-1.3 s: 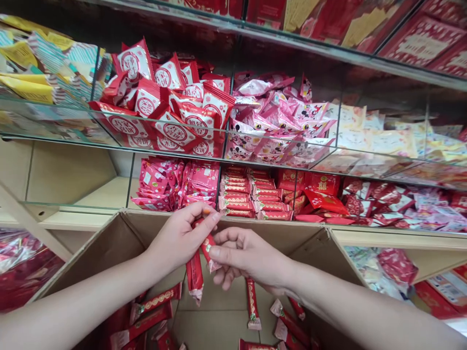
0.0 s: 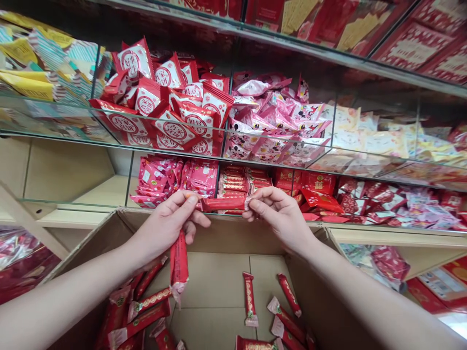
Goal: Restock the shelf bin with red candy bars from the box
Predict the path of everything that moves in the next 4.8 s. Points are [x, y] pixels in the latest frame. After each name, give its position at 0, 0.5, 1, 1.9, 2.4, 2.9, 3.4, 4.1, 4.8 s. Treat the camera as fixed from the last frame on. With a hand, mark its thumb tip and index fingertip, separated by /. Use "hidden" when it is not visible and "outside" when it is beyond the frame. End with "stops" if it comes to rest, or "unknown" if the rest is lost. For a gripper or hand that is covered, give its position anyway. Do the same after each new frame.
red candy bar: [224, 204] [221, 210] [226, 220] [215, 245] [205, 233] [233, 205] [233, 204] [233, 204] hidden
red candy bar: [180, 264] [184, 257] [183, 277] [174, 320] [186, 309] [187, 282] [186, 288] [197, 269] [183, 285]
left hand: [201, 195]/[201, 206] [209, 210]/[203, 202] [217, 229]/[211, 222] [228, 251]/[230, 248] [218, 224]/[215, 213] [212, 219]/[208, 204] [213, 225]/[214, 219] [214, 212]/[210, 208] [210, 230]/[222, 213]
right hand: [252, 203]/[254, 202] [243, 221]/[247, 209] [248, 208]/[248, 204] [223, 249]/[223, 224] [213, 254]/[215, 230] [247, 206]/[246, 203] [247, 211]/[246, 212] [192, 296]/[196, 244] [235, 208]/[233, 209]

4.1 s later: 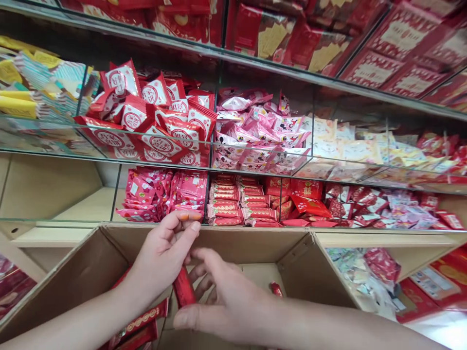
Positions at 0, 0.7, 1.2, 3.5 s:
red candy bar: [184, 287] [170, 305] hidden [168, 277]
red candy bar: hidden [221, 220] [258, 233] hidden
left hand: [202, 226]/[199, 221] [200, 244]/[212, 225] [193, 287]/[211, 279] [204, 229]/[201, 226]
right hand: [176, 317]/[184, 260] [227, 219]/[225, 220] [226, 217]/[224, 218] unknown

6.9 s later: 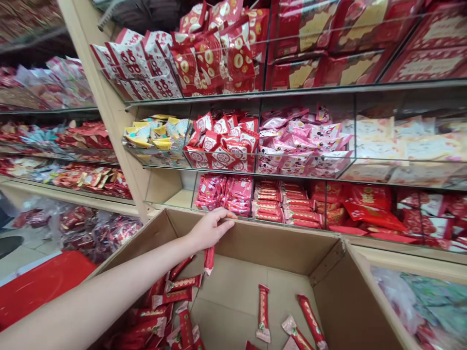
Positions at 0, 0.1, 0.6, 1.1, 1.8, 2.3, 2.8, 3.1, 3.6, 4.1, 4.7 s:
red candy bar: [209, 258] [209, 256] [222, 248] [218, 261] [217, 267] [225, 269] [223, 265] [229, 255] [248, 228] [249, 219] [245, 215]
red candy bar: hidden hidden [437, 248] [264, 211] [260, 213] [270, 203] [264, 193] [258, 191] [258, 191] hidden hidden
left hand: [233, 222]/[236, 221] [236, 220]/[239, 220] [253, 213]/[254, 209] [258, 225]/[258, 218] [252, 221]/[253, 236] [256, 223]/[260, 232] [250, 223]/[252, 229] [239, 205]/[241, 214] [240, 208]/[241, 209] [242, 211]/[243, 210] [241, 215]/[243, 210]

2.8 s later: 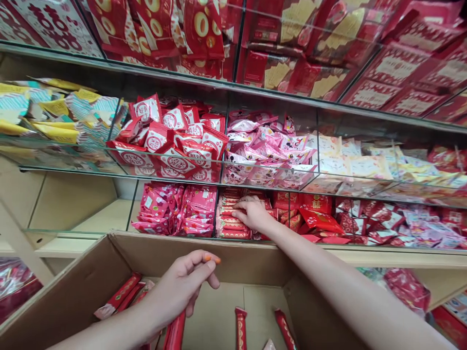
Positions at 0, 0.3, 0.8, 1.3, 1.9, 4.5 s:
red candy bar: [174, 331] [185, 311] [213, 261] [215, 249] [209, 243] [234, 227]
left hand: [216, 259]/[218, 264] [201, 234]/[204, 245] [202, 241]/[204, 240] [206, 248]/[207, 242] [205, 254]/[207, 244] outside
right hand: [233, 213]/[233, 209] [230, 213]/[230, 218] [218, 265]/[215, 261] [231, 243]/[233, 242] [229, 259]/[228, 237] unknown

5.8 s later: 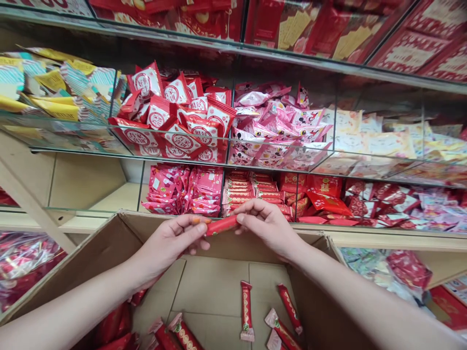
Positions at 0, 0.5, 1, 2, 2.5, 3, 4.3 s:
red candy bar: [221, 226] [220, 227] [268, 188] [268, 195] [271, 195] [271, 195] hidden
red candy bar: hidden hidden hidden hidden hidden [206, 321] [218, 229]
left hand: [207, 226]/[210, 222] [208, 229]/[207, 218] [205, 230]/[206, 217] [196, 328]/[216, 302] unknown
right hand: [236, 217]/[237, 216] [230, 236]/[226, 226] [276, 192]/[271, 189] [270, 198]/[266, 197] [210, 304]/[218, 301] [222, 326]/[221, 306] [227, 240]/[226, 229]

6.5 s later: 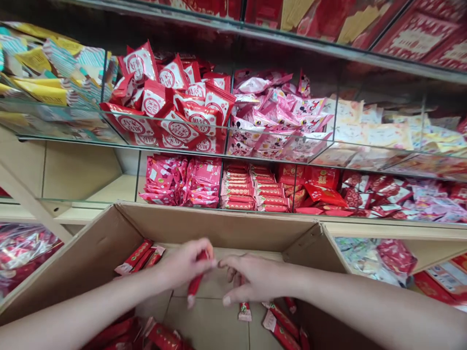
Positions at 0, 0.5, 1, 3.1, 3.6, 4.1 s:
red candy bar: [197, 277] [214, 239] [222, 233] [237, 186] stops
red candy bar: [244, 307] [244, 307] [244, 307] [244, 307] [239, 302] [219, 270]
left hand: [215, 265]/[210, 269] [210, 224]/[206, 229] [211, 229]/[206, 215] unknown
right hand: [227, 308]/[219, 275] [225, 247]/[214, 247] [235, 237]/[232, 224] [231, 202]/[229, 202] [242, 299]/[239, 297] [228, 279]/[226, 269]

